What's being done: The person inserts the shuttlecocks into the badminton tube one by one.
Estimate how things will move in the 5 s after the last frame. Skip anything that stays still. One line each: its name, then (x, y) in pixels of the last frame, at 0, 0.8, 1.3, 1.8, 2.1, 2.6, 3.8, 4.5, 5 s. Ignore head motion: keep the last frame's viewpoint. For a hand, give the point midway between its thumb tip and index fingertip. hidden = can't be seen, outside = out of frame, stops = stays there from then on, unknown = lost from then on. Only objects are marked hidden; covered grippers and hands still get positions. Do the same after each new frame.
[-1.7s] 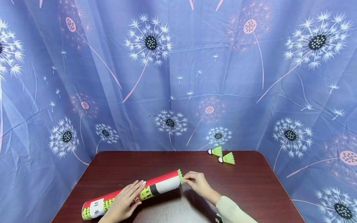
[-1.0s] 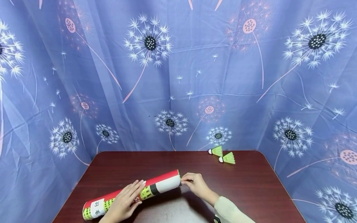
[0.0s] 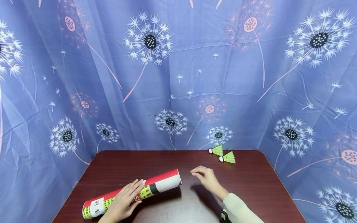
yellow-green shuttlecock: (228, 158) (228, 158) (228, 157) (228, 159) (227, 160) (228, 160) (204, 165) (190, 170) (184, 173)
right hand: (194, 173) (237, 160) (236, 160) (235, 161) (235, 162) (235, 164) (213, 170) (199, 175) (192, 178)

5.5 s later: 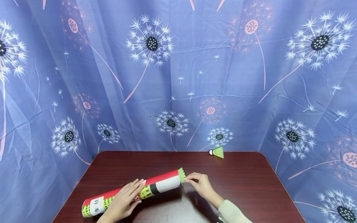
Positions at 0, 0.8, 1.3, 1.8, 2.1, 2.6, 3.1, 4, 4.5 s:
right hand: (188, 181) (184, 182) (182, 182) (182, 182) (192, 173) (219, 158) (224, 154) (221, 158) (219, 160)

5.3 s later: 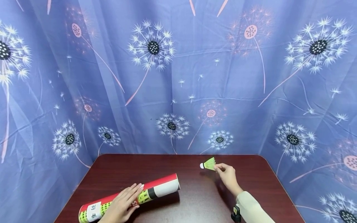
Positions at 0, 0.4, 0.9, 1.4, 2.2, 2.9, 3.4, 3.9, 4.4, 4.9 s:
yellow-green shuttlecock: (209, 164) (203, 167) (192, 175) (184, 179) (182, 179) (180, 180) hidden hidden hidden hidden
right hand: (216, 167) (211, 171) (201, 179) (191, 185) (187, 186) (184, 187) (183, 187) (184, 188) (183, 188) (193, 181)

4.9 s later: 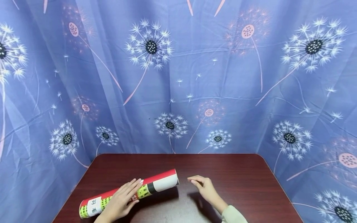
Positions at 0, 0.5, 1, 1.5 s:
red and white badminton tube: (130, 193) (130, 184) stops
left hand: (142, 192) (142, 183) (140, 179) (141, 180)
right hand: (191, 180) (209, 185) (214, 190) (219, 192)

